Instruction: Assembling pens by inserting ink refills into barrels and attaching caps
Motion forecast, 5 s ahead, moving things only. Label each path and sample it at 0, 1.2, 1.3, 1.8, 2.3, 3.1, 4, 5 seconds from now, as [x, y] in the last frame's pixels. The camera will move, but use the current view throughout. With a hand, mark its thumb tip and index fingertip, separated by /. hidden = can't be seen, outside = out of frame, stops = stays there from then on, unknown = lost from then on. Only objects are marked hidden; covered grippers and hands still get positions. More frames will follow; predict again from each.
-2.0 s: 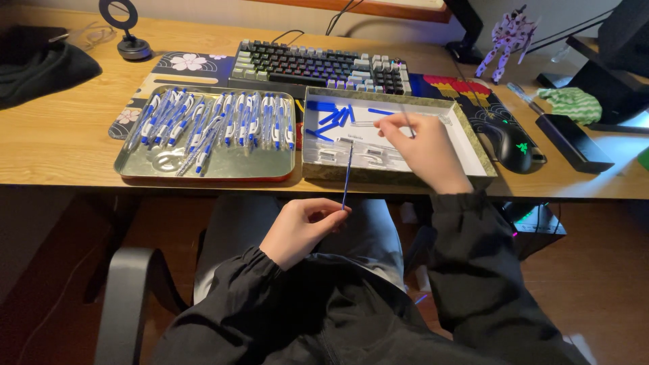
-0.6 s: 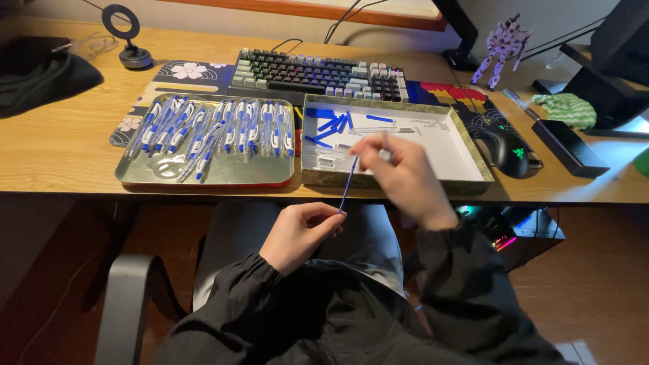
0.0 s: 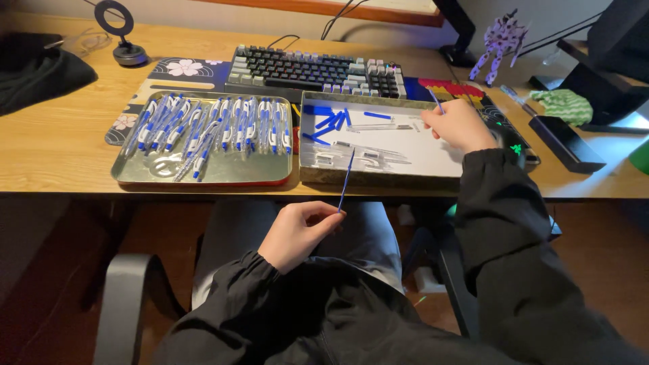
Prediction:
thin blue ink refill: [436, 101] [350, 152] [352, 132] [416, 79] [370, 101] hidden [384, 165] [388, 163]
thin blue ink refill: [346, 180] [328, 169] [332, 172] [385, 97] [374, 104] [357, 115] stops
left hand: [341, 219]/[345, 215] [331, 202]/[337, 197] [331, 202]/[337, 196] [336, 211]/[341, 210] [332, 208]/[338, 208] [332, 208]/[337, 210] [334, 204]/[341, 207] [242, 136]/[235, 143]
right hand: [425, 117]/[430, 131] [322, 169]/[314, 164] [327, 158]/[322, 158] [384, 91]/[379, 84] [361, 115]/[358, 114] [369, 104]/[361, 103] [385, 147]/[358, 155] [387, 149]/[363, 159]

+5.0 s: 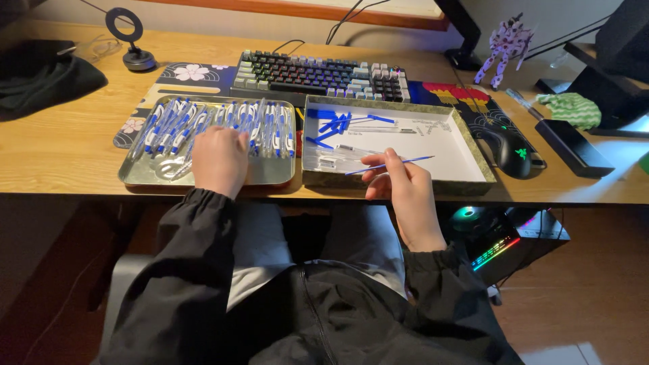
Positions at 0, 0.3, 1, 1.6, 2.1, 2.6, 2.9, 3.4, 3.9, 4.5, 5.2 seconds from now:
thin blue ink refill: [389, 165] [388, 165] [361, 172] [358, 181] [343, 188] [338, 198] [354, 176] [353, 178] [363, 175] [386, 169] [436, 151]
clear pen barrel with white clip: [193, 155] [192, 155] [289, 170] [315, 197] [306, 190] [305, 190] [311, 193] [311, 192] [303, 194] [324, 194] [327, 216]
blue pen plunger: hidden hidden [291, 139] hidden hidden [288, 153] [302, 153] [296, 153] [317, 164] [341, 177] [418, 176]
left hand: [246, 139]/[239, 145] [220, 148]/[215, 135] [291, 165]/[288, 145] [304, 170]/[300, 157] [292, 162]/[285, 150] [299, 169]/[290, 156] [316, 176]/[314, 160] [313, 177]/[312, 161] [304, 175]/[308, 162] [332, 203]/[327, 189] [335, 205]/[339, 198]
right hand: [388, 151]/[364, 161] [387, 152]/[361, 162] [361, 163]/[341, 165] [345, 172]/[325, 167] [332, 182]/[313, 176] [320, 187]/[304, 180] [340, 172]/[322, 172] [338, 173]/[321, 175] [358, 159]/[340, 186] [347, 167]/[344, 162] [421, 153]/[417, 160]

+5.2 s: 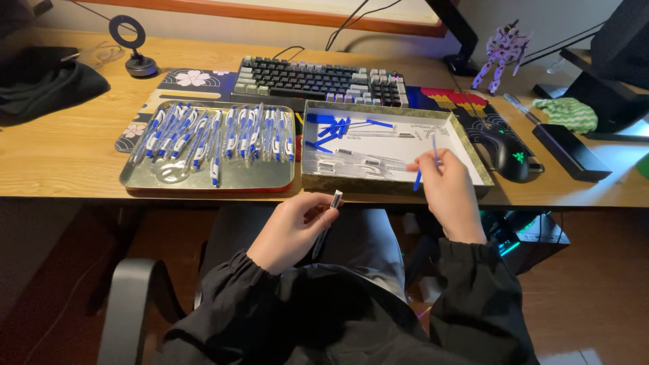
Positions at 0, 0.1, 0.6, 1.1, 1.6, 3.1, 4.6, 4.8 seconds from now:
thin blue ink refill: [435, 155] [426, 155] [415, 165] [448, 159] [467, 152] [343, 199] [429, 156] [456, 152]
clear pen barrel with white clip: [328, 220] [326, 221] [325, 221] [326, 222] [326, 222] [321, 206] [400, 140] [433, 129]
blue pen plunger: [418, 180] [413, 184] [408, 191] hidden hidden hidden hidden hidden
left hand: [335, 209]/[339, 202] [335, 209]/[338, 202] [335, 210]/[337, 201] [335, 212]/[337, 203] [335, 212]/[338, 202] [316, 197]/[315, 171] [356, 231]/[360, 229] [356, 231]/[361, 228]
right hand: [421, 158]/[416, 164] [413, 163]/[408, 170] [404, 168]/[397, 173] [440, 166]/[432, 174] [447, 148]/[445, 149] [338, 212]/[333, 197] [389, 157]/[385, 151] [416, 147]/[410, 139]

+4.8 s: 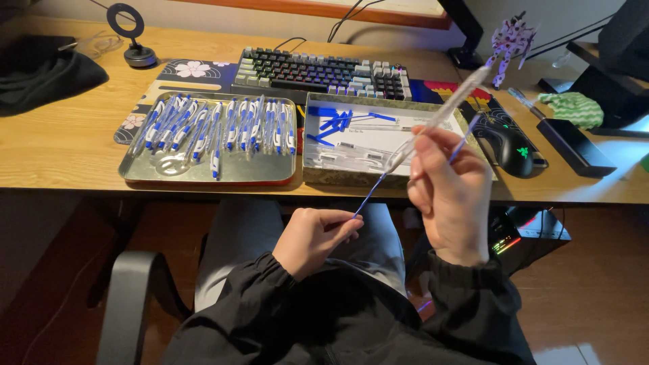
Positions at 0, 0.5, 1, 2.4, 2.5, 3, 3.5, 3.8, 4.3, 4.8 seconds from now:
thin blue ink refill: [461, 143] [495, 143] [456, 133] [369, 130] [375, 125] [401, 92] [458, 97] [461, 105] [465, 121] [470, 141]
clear pen barrel with white clip: [438, 119] [477, 117] [427, 144] hidden hidden [364, 138] stops
thin blue ink refill: [372, 191] [366, 185] [358, 179] [334, 168] [337, 169] [336, 167] [338, 169] [335, 169] [398, 166] [461, 162]
left hand: [357, 223]/[362, 220] [357, 220]/[363, 218] [354, 219]/[358, 216] [340, 204]/[346, 202] [341, 205]/[346, 204] [340, 205]/[344, 205] [340, 205]/[344, 207] [341, 206]/[346, 208] [338, 203]/[347, 196] [344, 210]/[353, 216]
right hand: [421, 138]/[415, 129] [454, 138]/[445, 124] [439, 127]/[422, 115] [336, 146]/[334, 151] [340, 142]/[338, 147] [385, 107]/[378, 107] [446, 114]/[448, 114] [374, 121]/[365, 118] [391, 125]/[384, 114] [455, 160]/[458, 167]

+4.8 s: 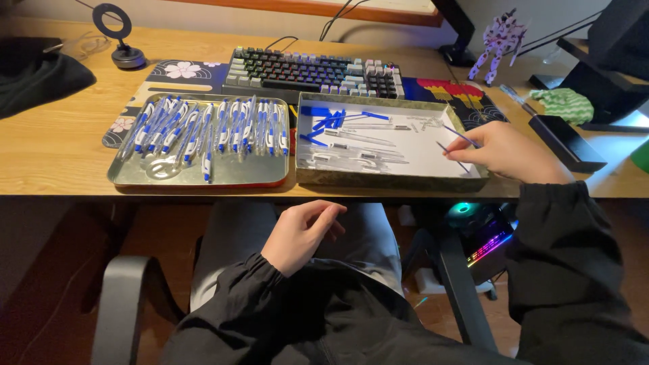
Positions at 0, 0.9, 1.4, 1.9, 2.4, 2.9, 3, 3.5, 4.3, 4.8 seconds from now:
thin blue ink refill: [462, 137] [445, 139] [429, 138] [426, 139] [422, 140] [422, 140] [421, 140] [401, 145] [364, 177] [358, 176]
thin blue ink refill: [453, 158] hidden hidden hidden hidden hidden hidden [429, 169] stops
clear pen barrel with white clip: hidden hidden hidden hidden hidden [182, 127] [186, 123] [207, 140] [309, 176] [303, 177]
left hand: [337, 208]/[347, 215] [205, 114]/[194, 107] [196, 138]/[190, 131] [197, 138]/[186, 146] [188, 136]/[183, 123] [175, 148]/[175, 147] [174, 148]/[175, 145] [233, 126]/[228, 117] [309, 157]/[306, 162] [302, 158]/[297, 163]
right hand: [448, 156]/[451, 163] [426, 141]/[409, 153] [411, 145]/[394, 158] [409, 145]/[393, 158] [405, 146]/[389, 158] [405, 146]/[388, 158] [404, 146]/[388, 158] [386, 153]/[372, 162] [334, 169]/[315, 166] [334, 167]/[316, 165]

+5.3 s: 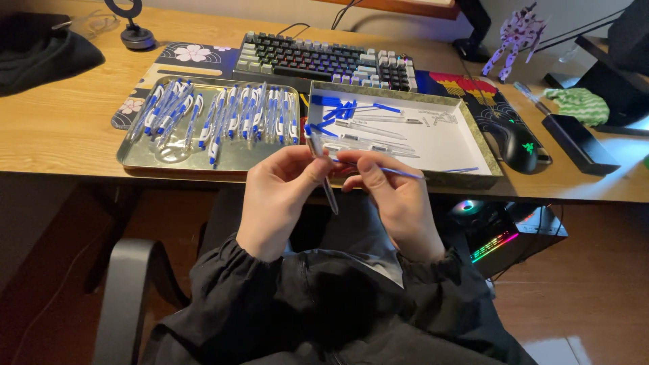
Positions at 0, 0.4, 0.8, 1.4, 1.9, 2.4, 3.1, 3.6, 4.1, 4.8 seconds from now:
thin blue ink refill: [380, 169] [391, 153] [387, 165] [431, 158] [465, 145] [375, 169] [417, 157] [445, 134] [410, 90] [367, 190]
clear pen barrel with white clip: [322, 170] [320, 174] [340, 172] [355, 189] [347, 206] [338, 204] [339, 203] [341, 208] [340, 207] [324, 179]
blue pen plunger: [308, 131] [310, 131] [349, 158] [368, 169] [396, 150] [388, 158] [379, 167] [393, 137] [377, 105] hidden
left hand: [335, 157]/[330, 154] [328, 161]/[324, 161] [347, 184]/[338, 176] [358, 197]/[359, 192] [360, 202]/[365, 201] [351, 195]/[356, 197] [351, 196]/[354, 198] [354, 201]/[356, 202] [353, 201]/[356, 203] [326, 175]/[318, 148]
right hand: [360, 160]/[340, 159] [393, 141]/[362, 151] [348, 168]/[345, 158] [377, 151]/[366, 153] [416, 132]/[402, 132] [363, 160]/[367, 163] [376, 144]/[379, 143] [406, 130]/[408, 125] [385, 102]/[384, 95] [338, 206]/[325, 184]

